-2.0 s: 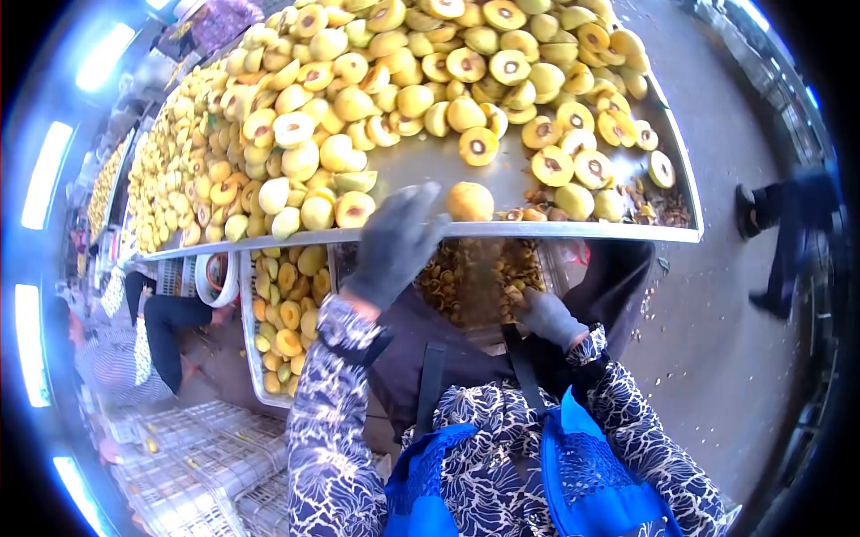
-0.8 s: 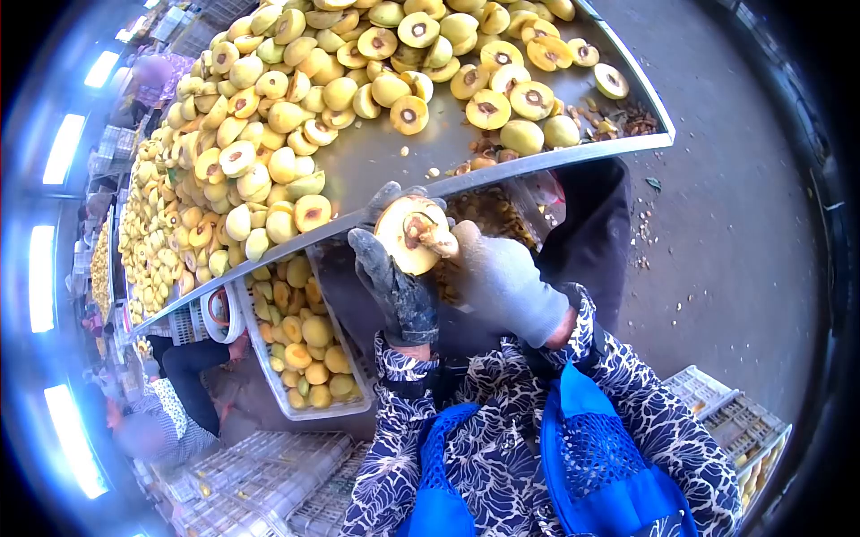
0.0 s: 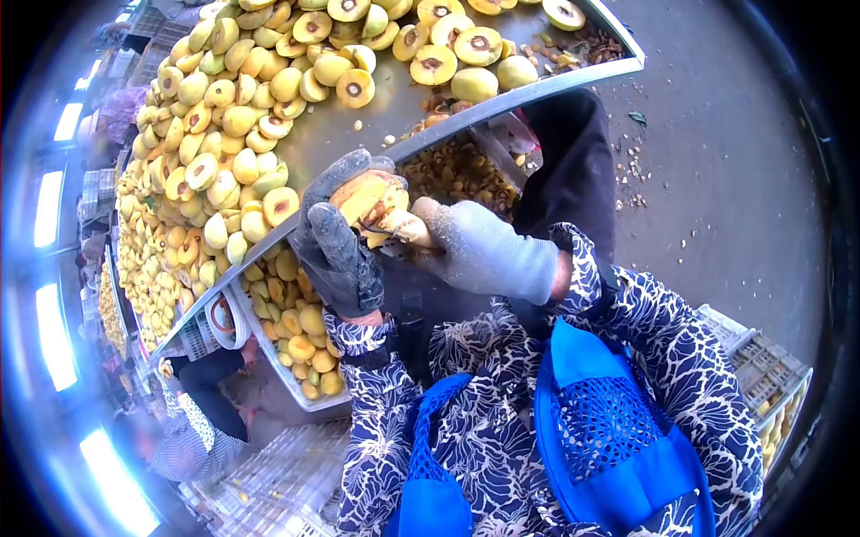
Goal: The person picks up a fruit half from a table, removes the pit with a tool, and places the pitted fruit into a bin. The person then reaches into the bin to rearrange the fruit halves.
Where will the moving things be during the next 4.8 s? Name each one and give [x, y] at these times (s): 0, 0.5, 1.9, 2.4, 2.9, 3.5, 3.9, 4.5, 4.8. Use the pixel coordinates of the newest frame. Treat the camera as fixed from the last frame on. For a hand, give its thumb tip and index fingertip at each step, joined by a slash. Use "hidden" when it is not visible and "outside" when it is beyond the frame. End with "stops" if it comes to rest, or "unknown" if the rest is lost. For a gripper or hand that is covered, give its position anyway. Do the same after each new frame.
wooden-handled pitting tool: [407, 228] [418, 237] [411, 229] [393, 235] [432, 196] hidden hidden [487, 213] [477, 213]
yellow peach half: [370, 204] [382, 210] [382, 194] [388, 199] [340, 317] hidden hidden hidden hidden
yellow peach half: [355, 89] [355, 89] [355, 89] [355, 89] [355, 89] [355, 89] [355, 89] [355, 89] [351, 110]
left hand: [313, 213]/[354, 163] [346, 221]/[384, 166] [306, 237]/[336, 190] [313, 250]/[341, 217] [278, 365]/[290, 342] [239, 314]/[238, 317] [256, 304]/[252, 301] [251, 224]/[238, 215] [362, 99]/[336, 78]
right hand: [417, 249]/[424, 231] [430, 265]/[427, 242] [420, 237]/[394, 214] [399, 245]/[371, 226] [431, 216]/[425, 194] [500, 209]/[495, 194] [510, 217]/[514, 211] [478, 224]/[487, 214] [474, 227]/[481, 217]

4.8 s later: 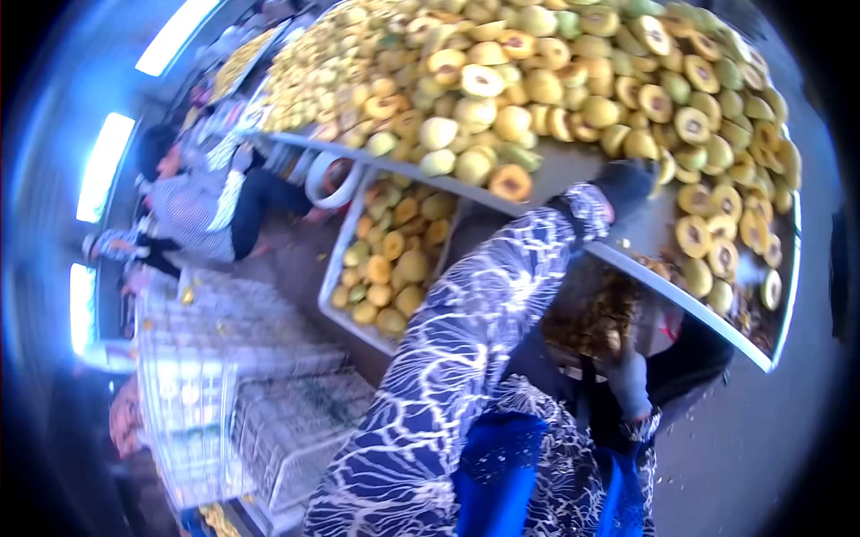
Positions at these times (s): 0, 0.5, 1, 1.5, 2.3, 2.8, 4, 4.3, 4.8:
wooden-handled pitting tool: [614, 341] [699, 304] [615, 284] [593, 309] [579, 319] [576, 324] [609, 343] [604, 351] hidden
yellow peach half: [638, 201] [619, 232] [591, 273] [582, 292] [583, 305] [598, 311] [419, 241] hidden hidden
left hand: [642, 197]/[644, 163] [669, 236]/[652, 210] [577, 274]/[592, 264] [546, 271]/[585, 255] [548, 270]/[594, 271] [581, 290]/[605, 288] [414, 236]/[418, 226] [438, 230]/[425, 212] [426, 269]/[405, 247]
right hand: [604, 347]/[613, 346] [672, 305]/[694, 284] [595, 296]/[620, 281] [579, 329]/[599, 323] [572, 340]/[592, 330] [573, 345]/[591, 336] [598, 350]/[608, 346] [595, 354]/[605, 350] [596, 366]/[597, 360]

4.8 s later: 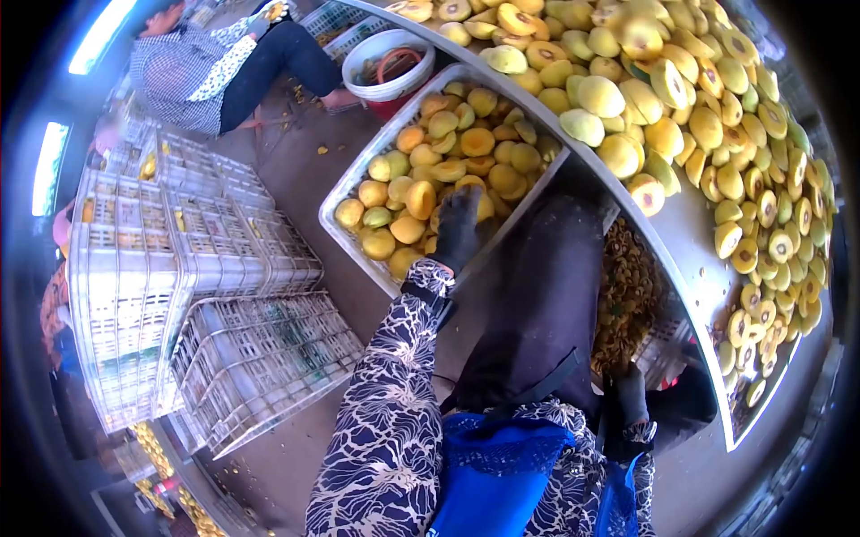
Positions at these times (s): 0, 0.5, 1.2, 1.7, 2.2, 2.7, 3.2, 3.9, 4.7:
left hand: [488, 219]/[476, 186] [416, 157]/[397, 132] [426, 202]/[418, 181] [405, 163]/[397, 147] [461, 175]/[445, 144] [422, 135]/[413, 116] [446, 105]/[439, 90] [474, 113]/[457, 90] [542, 156]/[538, 141]
right hand: [608, 375]/[611, 370] [606, 375]/[610, 371] [605, 375]/[613, 366] [603, 377]/[613, 368] [600, 365]/[609, 360] [607, 361]/[614, 365] [606, 349]/[605, 363] [604, 344]/[604, 363] [604, 352]/[604, 361]

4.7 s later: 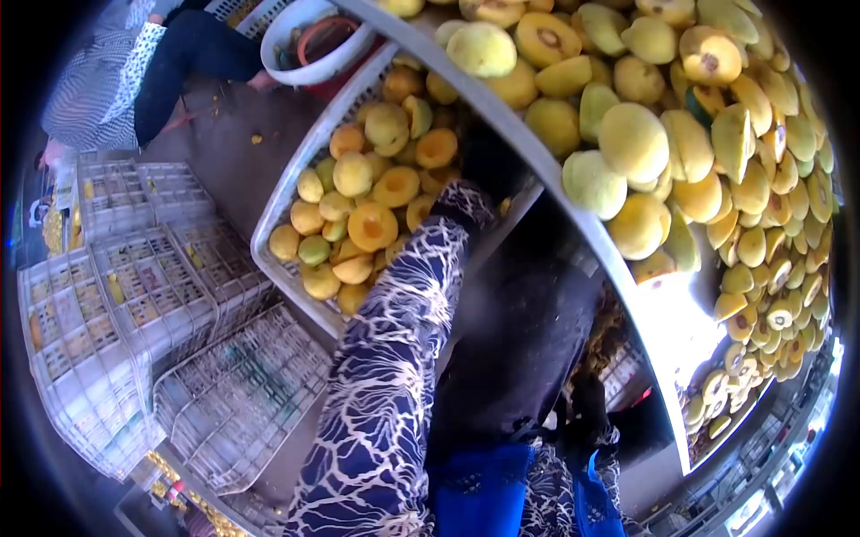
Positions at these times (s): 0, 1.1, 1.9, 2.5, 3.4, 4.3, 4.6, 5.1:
wooden-handled pitting tool: hidden hidden hidden hidden hidden [590, 373] [603, 385] [611, 386]
left hand: [526, 165]/[521, 143] [408, 87]/[398, 58] [448, 253]/[458, 217] [361, 177]/[343, 144] [371, 284]/[341, 256] [429, 278]/[411, 250] [737, 352]/[763, 341] [775, 289]/[793, 280]
right hand: [578, 371]/[577, 378] [579, 367]/[576, 377] [578, 366]/[574, 376] [585, 360]/[579, 378] [578, 363]/[576, 372] [588, 376]/[586, 375] [598, 395]/[598, 387] [607, 394]/[607, 388]

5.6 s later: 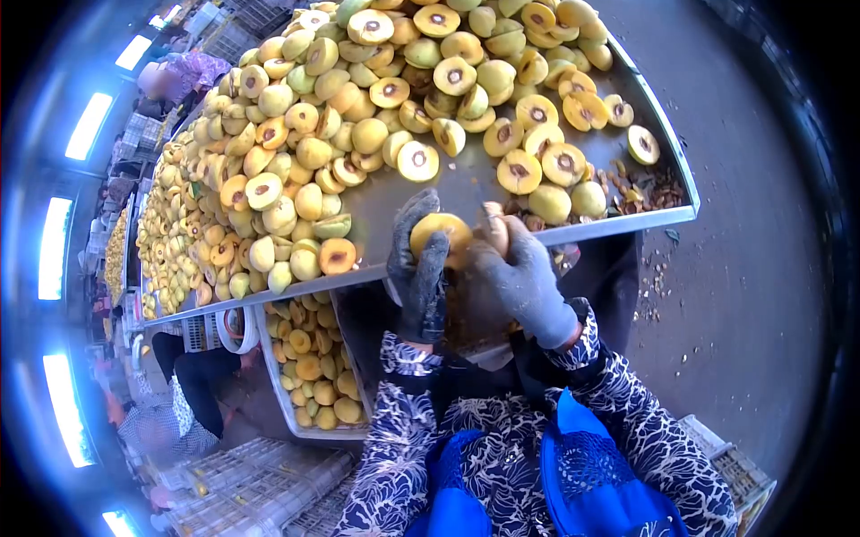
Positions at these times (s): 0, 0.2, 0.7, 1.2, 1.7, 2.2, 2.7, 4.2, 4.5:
wooden-handled pitting tool: [494, 228] [468, 288] [455, 315] [459, 334] [462, 360] [465, 301] [440, 334] [489, 330] [503, 321]
yellow peach half: [441, 238] [421, 282] [425, 319] [444, 336] [450, 346] [420, 318] [319, 419] hidden hidden
left hand: [433, 228]/[422, 201] [384, 281]/[402, 244] [363, 329]/[409, 271] [400, 343]/[449, 301] [392, 333]/[459, 314] [408, 311]/[405, 288] [310, 433]/[308, 413] [296, 322]/[273, 309] [436, 149]/[437, 119]
right hand: [476, 246]/[487, 232] [458, 310]/[473, 289] [460, 339]/[473, 324] [469, 357]/[479, 341] [463, 390]/[464, 387] [456, 319]/[457, 313] [441, 350]/[441, 350] [484, 346]/[496, 343] [499, 337]/[509, 334]

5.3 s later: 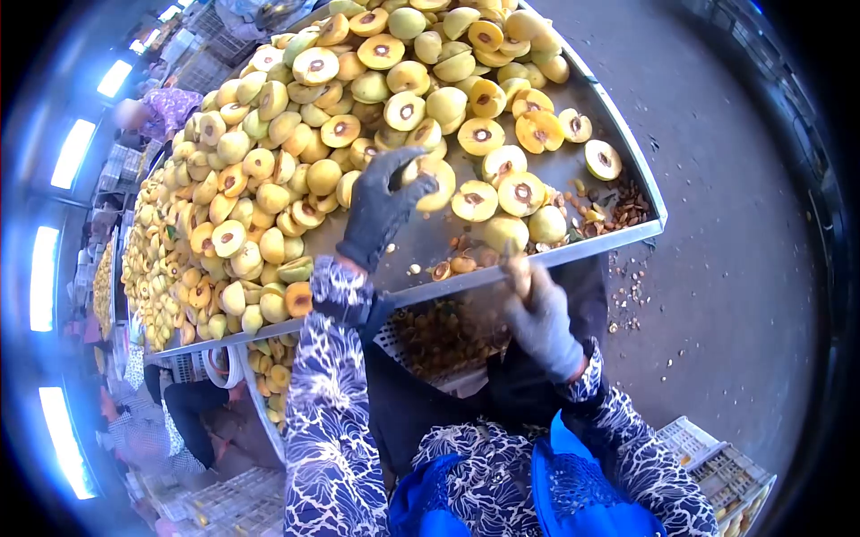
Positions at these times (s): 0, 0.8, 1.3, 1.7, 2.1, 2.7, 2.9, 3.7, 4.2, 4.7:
wooden-handled pitting tool: [517, 273] [397, 364] [410, 380] [422, 390] [429, 401] [432, 362] [390, 376] hidden hidden hidden
yellow peach half: [431, 184] [371, 370] [387, 372] [399, 384] [407, 384] [378, 369] [380, 366] [251, 353] hidden hidden
left hand: [432, 186]/[422, 161] [339, 378]/[334, 340] [363, 378]/[350, 337] [356, 396]/[382, 352] [355, 393]/[389, 348] [332, 373]/[352, 345] [334, 379]/[360, 353] [247, 356]/[242, 351] [275, 328]/[272, 322] [262, 358]/[259, 352]
right hand: [498, 295]/[502, 269] [407, 385]/[416, 370] [408, 407]/[414, 393] [431, 409]/[436, 393] [438, 425]/[424, 409] [419, 382]/[418, 367] [398, 389]/[386, 371] [464, 366]/[465, 355] [470, 365]/[465, 355] [473, 365]/[478, 352]

